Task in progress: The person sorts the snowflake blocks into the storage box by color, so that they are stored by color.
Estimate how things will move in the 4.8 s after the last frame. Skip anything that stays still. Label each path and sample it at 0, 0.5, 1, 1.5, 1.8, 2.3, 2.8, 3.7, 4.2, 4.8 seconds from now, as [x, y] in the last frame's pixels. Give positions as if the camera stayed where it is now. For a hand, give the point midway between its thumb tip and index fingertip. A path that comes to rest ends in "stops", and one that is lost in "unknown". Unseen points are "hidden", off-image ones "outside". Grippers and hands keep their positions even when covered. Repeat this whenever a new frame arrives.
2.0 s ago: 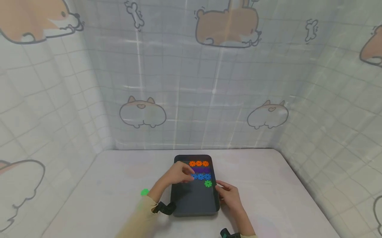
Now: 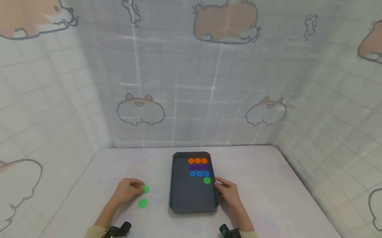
green snowflake block: [146, 189] [162, 182] [173, 181] [185, 180] [190, 178] [196, 179] [199, 178] [200, 180] stops
left hand: [138, 189] [154, 182] [166, 182] [177, 179] [184, 178] [189, 179] [193, 177] [194, 180] stops

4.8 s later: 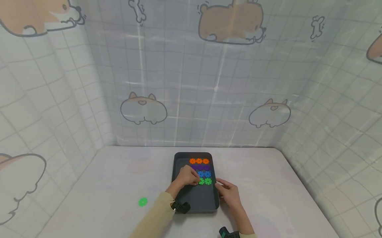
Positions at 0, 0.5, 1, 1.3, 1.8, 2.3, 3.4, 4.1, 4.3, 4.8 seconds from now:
left hand: [195, 182] [195, 183] [195, 182] [194, 182] [192, 175] [161, 174] [142, 198] [143, 206] stops

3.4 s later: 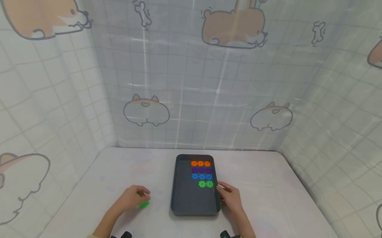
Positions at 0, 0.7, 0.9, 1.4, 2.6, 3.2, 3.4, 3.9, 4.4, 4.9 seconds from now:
green snowflake block: [144, 205] [145, 203] [145, 203] [144, 203] [167, 192] [168, 184] [173, 186] [182, 181] [188, 183] [191, 187]
left hand: [143, 199] [144, 207] [144, 206] [142, 207] [165, 196] [166, 186] [170, 184] [179, 181] [184, 184] [187, 188]

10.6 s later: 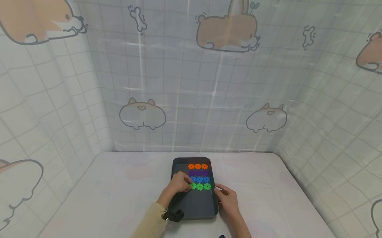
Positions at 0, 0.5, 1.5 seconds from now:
left hand: [187, 188] [187, 190] [136, 172]
right hand: [210, 189] [210, 189] [230, 172]

